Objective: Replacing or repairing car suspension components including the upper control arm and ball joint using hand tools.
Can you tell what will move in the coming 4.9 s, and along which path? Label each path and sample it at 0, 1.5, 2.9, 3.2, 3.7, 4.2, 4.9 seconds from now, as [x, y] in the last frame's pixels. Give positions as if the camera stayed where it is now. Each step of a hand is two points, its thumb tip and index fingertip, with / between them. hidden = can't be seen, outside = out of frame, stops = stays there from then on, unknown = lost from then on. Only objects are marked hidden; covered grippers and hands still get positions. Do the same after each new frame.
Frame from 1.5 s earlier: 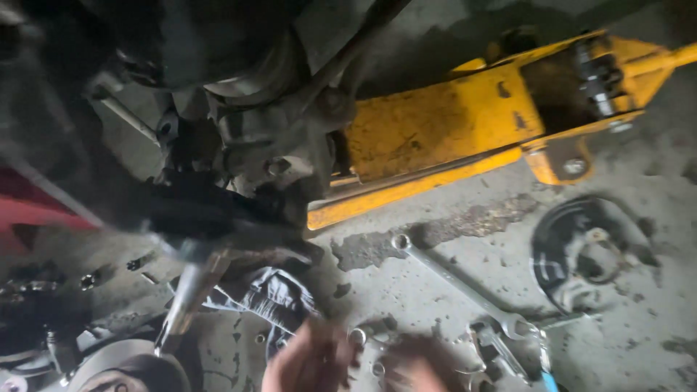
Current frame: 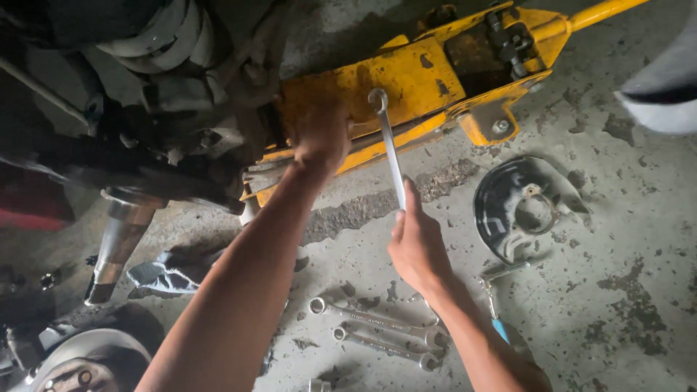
long combination wrench: [396, 174] [403, 167] [394, 168] [398, 160] [390, 162] [389, 170] [386, 172]
left hand: [352, 123]/[348, 113] [350, 119]/[334, 76] [354, 118]/[351, 111] [346, 111]/[341, 101] [351, 109]/[351, 105] [344, 115]/[350, 104] [344, 116]/[346, 97]
right hand: [403, 220]/[413, 180] [405, 231]/[409, 165] [401, 225]/[401, 161] [404, 225]/[406, 160] [398, 228]/[399, 163] [396, 229]/[399, 167] [394, 233]/[396, 168]

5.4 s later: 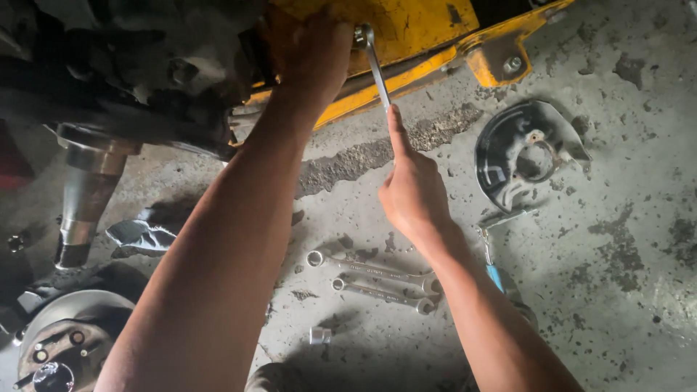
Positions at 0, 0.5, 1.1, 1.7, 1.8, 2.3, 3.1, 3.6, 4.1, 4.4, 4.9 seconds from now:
left hand: [341, 50]/[343, 43] [343, 41]/[346, 43] [342, 46]/[341, 47] [347, 43]/[340, 23] [350, 44]/[337, 1] [344, 55]/[338, 39] [350, 59]/[346, 32] [340, 48]/[342, 18] [350, 51]/outside [348, 57]/[348, 31] [343, 57]/[339, 28]

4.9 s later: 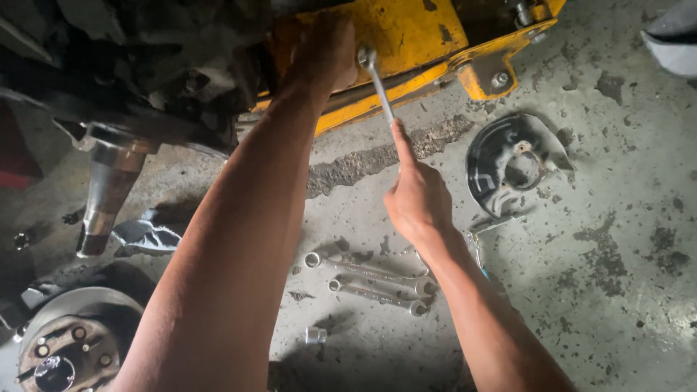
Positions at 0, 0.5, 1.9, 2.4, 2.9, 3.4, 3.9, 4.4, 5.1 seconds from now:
long combination wrench: [393, 126] hidden [444, 90] stops
blue-grey rag: [148, 235] hidden [210, 239] [205, 234] [207, 236] [208, 237] [217, 237] stops
left hand: [343, 68]/[339, 42] outside [269, 273]/[263, 249] [269, 270]/[261, 254] [262, 270]/[263, 250] [268, 270]/[267, 244] [274, 270]/[269, 258] [269, 271]/[265, 256] [270, 272]/[262, 258]
right hand: [400, 183]/[402, 117] [433, 220]/[461, 199] [258, 134]/[262, 129] [238, 120]/[245, 123] [248, 112]/[237, 113] [248, 126]/[233, 126] [249, 156]/[279, 162] [256, 123]/[264, 134] [258, 153]/[274, 160]

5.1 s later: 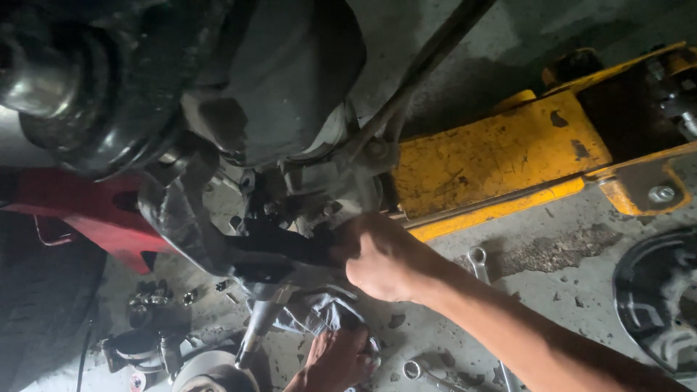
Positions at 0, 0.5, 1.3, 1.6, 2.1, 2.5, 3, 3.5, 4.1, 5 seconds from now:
blue-grey rag: [325, 315] [320, 320] [327, 323] [325, 324] [325, 321] [326, 318] [322, 320] [322, 322] [320, 323] [316, 337]
right hand: [362, 267]/[374, 278] [344, 238]/[349, 236] [354, 225]/[338, 235] [356, 247]/[331, 256] [339, 245]/[306, 218] [335, 256]/[306, 240] [324, 267]/[291, 240] [323, 256]/[293, 233] [322, 264]/[296, 247] [287, 237]/[285, 224]

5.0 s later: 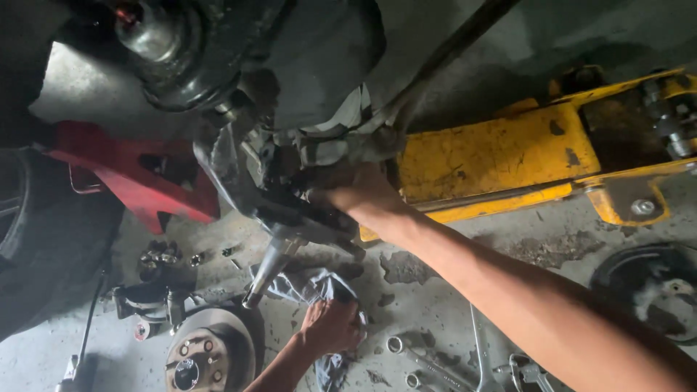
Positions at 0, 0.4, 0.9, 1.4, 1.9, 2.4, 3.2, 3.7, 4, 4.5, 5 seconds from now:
medium combination wrench: [441, 370] [441, 370] [441, 370] [441, 370] [441, 370] [441, 370] [441, 370] [448, 380] [389, 249] [328, 246] [359, 88]
blue-grey rag: [321, 290] [322, 288] [321, 292] [323, 288] [319, 293] [324, 295] [337, 342] stops
left hand: [359, 336]/[351, 321] [359, 334]/[351, 319] [354, 331]/[349, 320] [356, 331]/[348, 316] [355, 330]/[349, 320] [341, 339]/[338, 312] [351, 316]/[352, 308] [323, 382]/[321, 337] [140, 186]/[165, 172] [247, 179]/[258, 124] [263, 162]/[250, 123]
right hand: [312, 197]/[311, 187] [317, 198]/[326, 204] [326, 213]/[315, 207] [327, 210]/[318, 198] [332, 212]/[320, 187] [454, 243]/[457, 222] [454, 353]/[451, 337] outside/[448, 375] [408, 288]/[393, 232] [339, 259]/[321, 183] [398, 106]/[341, 72]

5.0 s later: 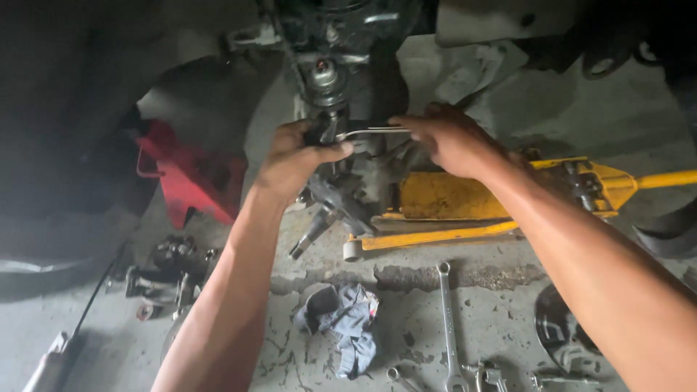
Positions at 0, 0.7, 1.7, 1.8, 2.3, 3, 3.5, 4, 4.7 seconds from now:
medium combination wrench: [397, 130] [382, 195] [385, 204] [375, 209] [370, 206] [394, 125] [361, 209] [388, 185] [390, 191]
left hand: [348, 152]/[339, 134] [339, 162]/[336, 141] [347, 161]/[343, 141] [345, 163]/[343, 138] [340, 162]/[340, 138] [344, 154]/[332, 132] [343, 157]/[337, 133] [334, 163]/[330, 131] [330, 166]/[329, 140]
right hand: [419, 142]/[391, 118] [374, 214]/[380, 223] [397, 228]/[401, 226] [378, 240]/[387, 239] [365, 229]/[362, 224] [437, 137]/[407, 118] [366, 233]/[366, 226] [387, 192]/[380, 188] [389, 211]/[401, 214]

